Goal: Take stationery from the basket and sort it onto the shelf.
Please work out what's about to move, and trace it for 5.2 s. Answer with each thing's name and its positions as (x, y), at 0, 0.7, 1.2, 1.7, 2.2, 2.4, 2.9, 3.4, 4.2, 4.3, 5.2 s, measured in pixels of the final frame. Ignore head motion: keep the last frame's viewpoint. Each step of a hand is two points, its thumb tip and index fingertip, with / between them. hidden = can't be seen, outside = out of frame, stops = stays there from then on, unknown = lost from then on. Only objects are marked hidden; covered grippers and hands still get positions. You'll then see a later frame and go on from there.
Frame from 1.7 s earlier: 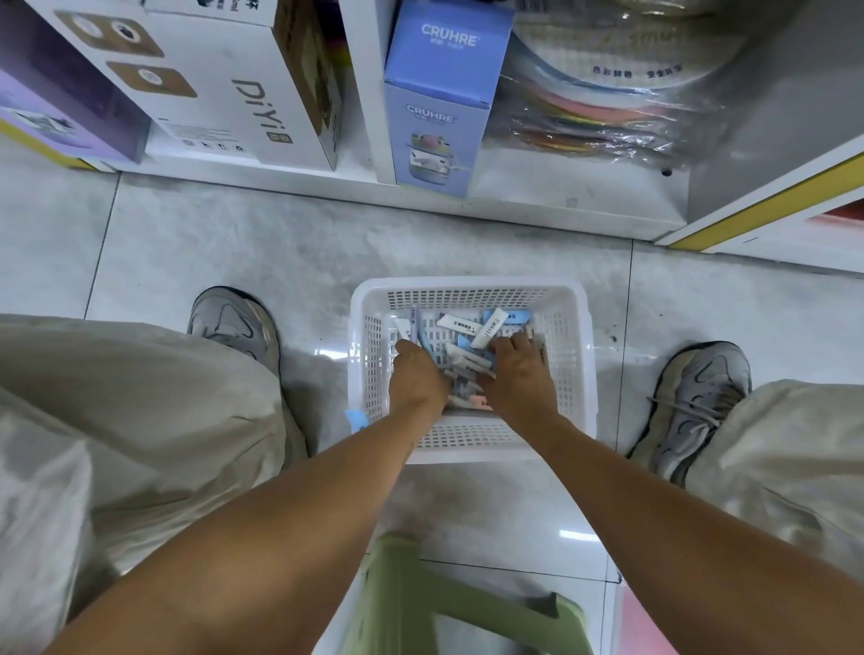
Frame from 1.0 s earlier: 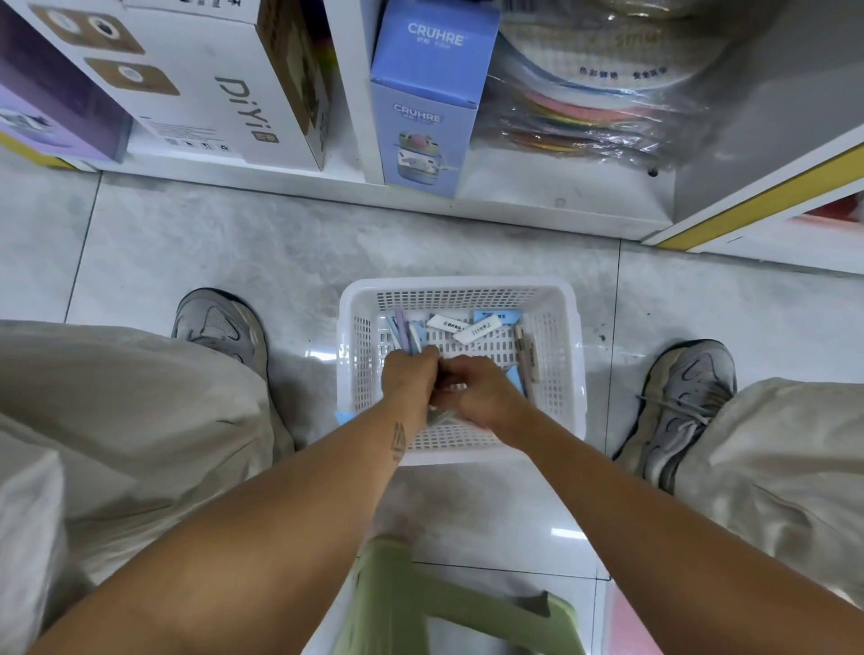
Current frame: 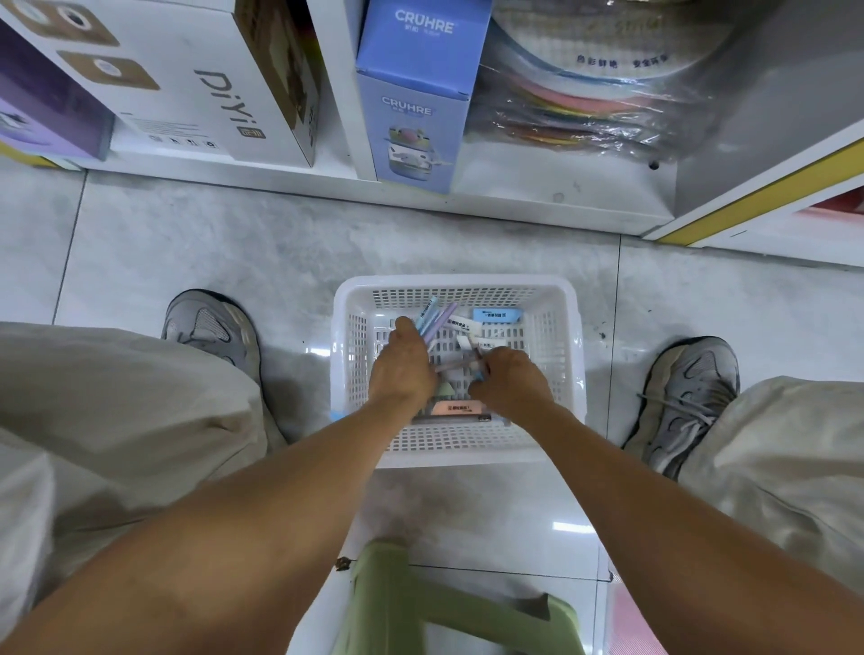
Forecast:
purple pen: (440, 323) (450, 328) (536, 158) hidden hidden hidden hidden hidden hidden hidden hidden
blue eraser: hidden (463, 364) (531, 265) hidden hidden hidden hidden hidden hidden hidden hidden
left hand: (424, 365)/(420, 337) (476, 369)/(476, 354) (546, 269)/(545, 239) unknown
right hand: (477, 383)/(486, 382) (470, 331)/(463, 349) (607, 189)/(616, 155) unknown

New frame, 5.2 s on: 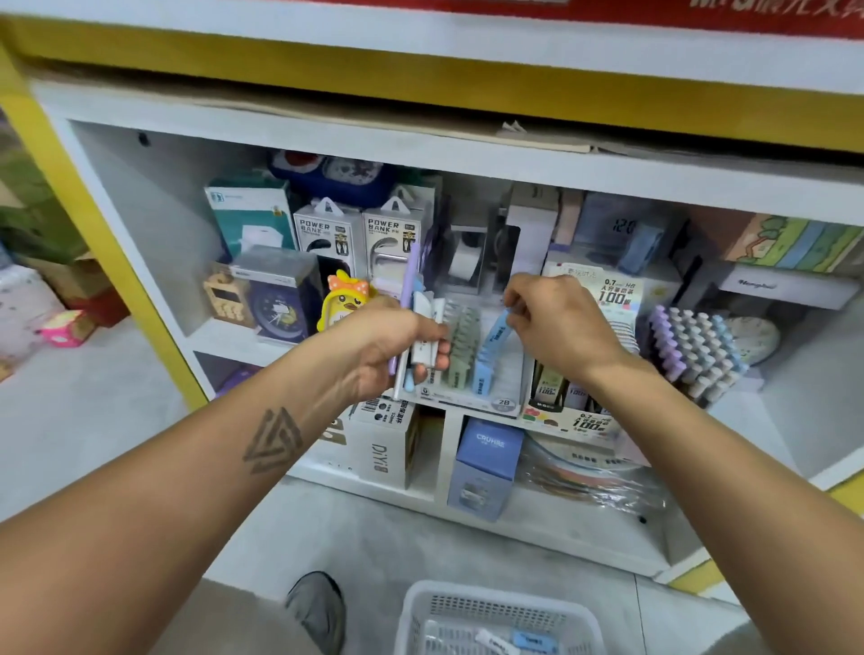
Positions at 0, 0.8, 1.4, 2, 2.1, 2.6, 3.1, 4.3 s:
purple pen: (406, 297) (418, 308) (442, 309) (419, 312) (418, 313) (420, 317) (420, 318) (488, 296)
light blue pen: (416, 317) (429, 332) (437, 369) (427, 347) (425, 347) (420, 371) (418, 373) (615, 340)
blue eraser: (497, 334) (489, 351) hidden hidden hidden hidden hidden hidden
blue eraser: hidden hidden (491, 294) (498, 324) (495, 331) (489, 334) (490, 343) hidden
left hand: (443, 338)/(438, 335) (457, 350)/(462, 346) (474, 359)/(481, 351) (452, 355)/(456, 349) (451, 355)/(455, 352) (452, 359)/(457, 357) (452, 361)/(456, 358) (541, 334)/(538, 330)
right hand: (517, 313)/(512, 312) (504, 328)/(480, 328) (510, 276)/(505, 277) (511, 303)/(503, 302) (504, 315)/(497, 313) (495, 329)/(496, 328) (513, 337)/(490, 335) (564, 296)/(571, 284)

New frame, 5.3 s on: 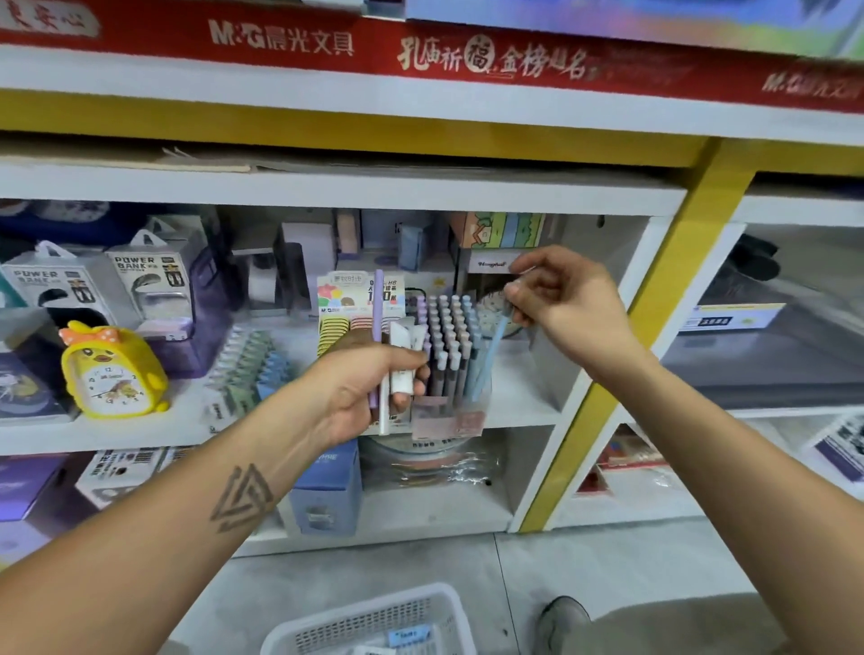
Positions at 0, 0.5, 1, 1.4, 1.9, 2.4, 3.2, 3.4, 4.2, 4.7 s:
purple pen: (377, 328) (389, 337) (394, 342) (373, 335) (264, 329) (162, 309) (87, 330) (78, 336) (92, 337) (87, 337)
light blue pen: (493, 344) (484, 354) (472, 373) hidden hidden hidden hidden hidden hidden hidden
white eraser: hidden hidden (441, 366) (424, 372) (336, 346) (256, 345) (243, 331) (237, 315) stops
left hand: (426, 363)/(428, 354) (441, 373)/(439, 366) (439, 378)/(446, 373) (421, 372)/(432, 357) (315, 361)/(320, 353) (222, 339)/(225, 337) (140, 354)/(157, 352) (131, 355)/(151, 352) (143, 356)/(157, 353) (139, 360)/(155, 356)
right hand: (513, 289)/(512, 276) (491, 316)/(498, 311) (474, 351)/(478, 357) (419, 337)/(419, 331) (345, 318)/(349, 311) (237, 361)/(229, 344) (253, 307)/(251, 308) (256, 293)/(248, 288) (240, 312)/(235, 311) (243, 311)/(238, 312)

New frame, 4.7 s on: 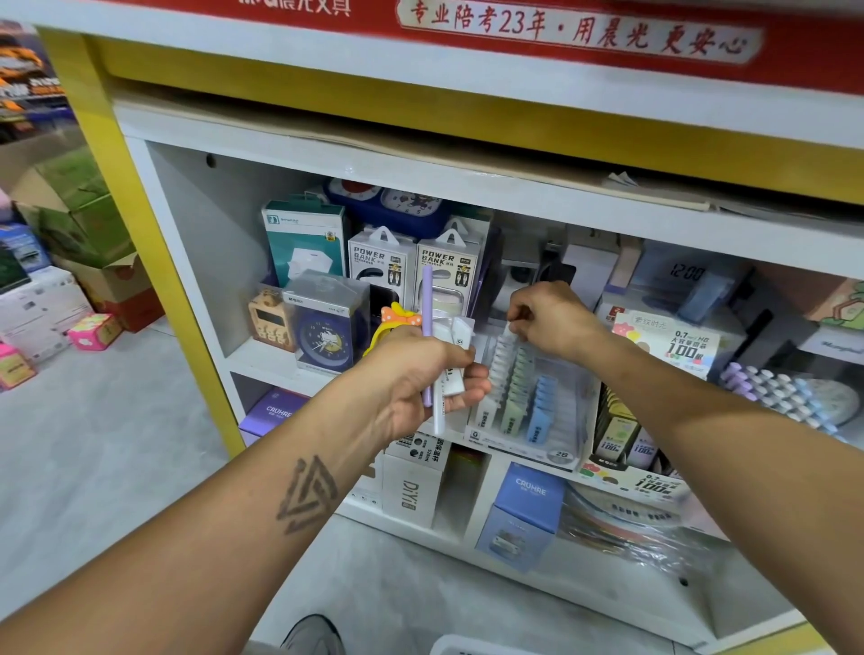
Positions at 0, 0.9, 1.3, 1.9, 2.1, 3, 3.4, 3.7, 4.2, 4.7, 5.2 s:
purple pen: (428, 328) (446, 329) (468, 334) (457, 333) (453, 337) (462, 340) (465, 342) (468, 338) (483, 341) (478, 328) (480, 331)
white eraser: (462, 335) (486, 339) (535, 355) (587, 361) (586, 378) (567, 417) (568, 427) stops
white eraser: hidden hidden (493, 386) (482, 389) (479, 392) (483, 389) (490, 386) (501, 380) (538, 381) (597, 376) (571, 398)
white eraser: (439, 409) (455, 409) (476, 413) (469, 411) (462, 412) (462, 420) (465, 422) (468, 418) (482, 421) (458, 425) (460, 430)
left hand: (470, 363)/(469, 359) (493, 371)/(498, 366) (519, 379)/(529, 380) (497, 377)/(504, 371) (486, 389)/(486, 372) (497, 398)/(498, 385) (501, 398)/(505, 384) (501, 398)/(521, 385) (528, 396)/(541, 396) (525, 357)/(523, 372) (524, 360)/(524, 377)
right hand: (514, 326)/(510, 326) (494, 298)/(488, 306) (570, 338)/(561, 329) (609, 338)/(599, 331) (600, 355)/(590, 356) (580, 399)/(564, 403) (581, 406)/(569, 410) (586, 407)/(582, 424) (556, 355)/(554, 344) (603, 351)/(597, 356) (571, 386)/(562, 379)

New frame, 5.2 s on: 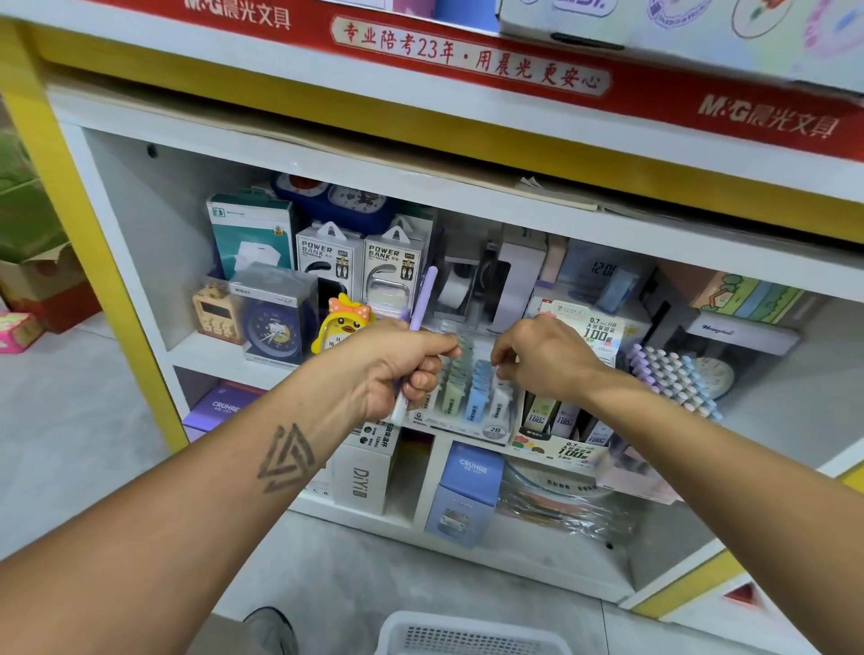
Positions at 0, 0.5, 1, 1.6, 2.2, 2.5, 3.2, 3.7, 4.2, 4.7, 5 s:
purple pen: (419, 316) (421, 316) (421, 315) (421, 315) (423, 311) (423, 311) (426, 322) (452, 333) (422, 305) (426, 307) (434, 310)
white eraser: (401, 405) (404, 406) (403, 406) (403, 405) (402, 405) (401, 405) (433, 380) (477, 399) (514, 345) (503, 379) (503, 380)
left hand: (457, 341)/(457, 356) (460, 344)/(459, 360) (460, 343)/(460, 358) (459, 344)/(459, 359) (460, 341)/(460, 356) (461, 342)/(460, 357) (461, 325)/(479, 349) (487, 327)/(514, 342) (439, 345)/(457, 354) (443, 345)/(458, 356) (452, 355)/(461, 359)
right hand: (503, 367)/(496, 362) (513, 369)/(508, 364) (520, 355)/(513, 349) (506, 367)/(502, 362) (506, 369)/(502, 364) (509, 375)/(503, 370) (502, 360)/(490, 362) (467, 372)/(472, 360) (522, 330)/(510, 326) (508, 369)/(498, 363) (507, 371)/(497, 369)

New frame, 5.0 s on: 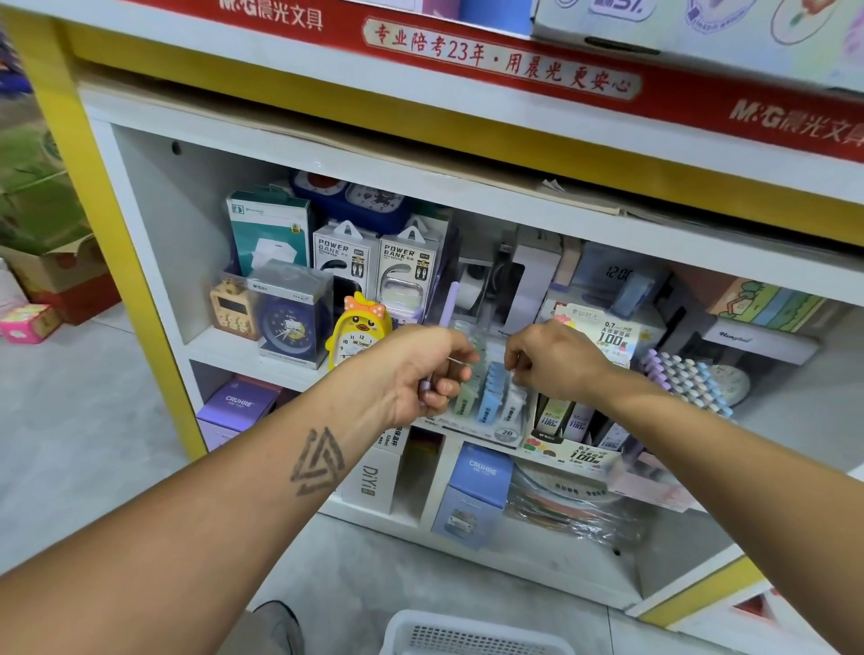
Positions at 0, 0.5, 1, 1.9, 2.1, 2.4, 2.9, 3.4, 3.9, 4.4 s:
purple pen: (447, 311) (530, 340) (616, 380) (625, 424) (616, 421) (621, 419) (634, 406) hidden hidden hidden
left hand: (468, 356)/(477, 360) (551, 349)/(560, 347) (612, 354)/(614, 353) (629, 457)/(649, 400) (628, 455)/(648, 403) (616, 454)/(637, 424) outside/(462, 653) outside outside outside
right hand: (520, 374)/(510, 371) (561, 331)/(559, 325) (736, 379)/(731, 363) (684, 428)/(693, 426) (681, 420)/(672, 414) (697, 434)/(675, 411) outside outside outside outside

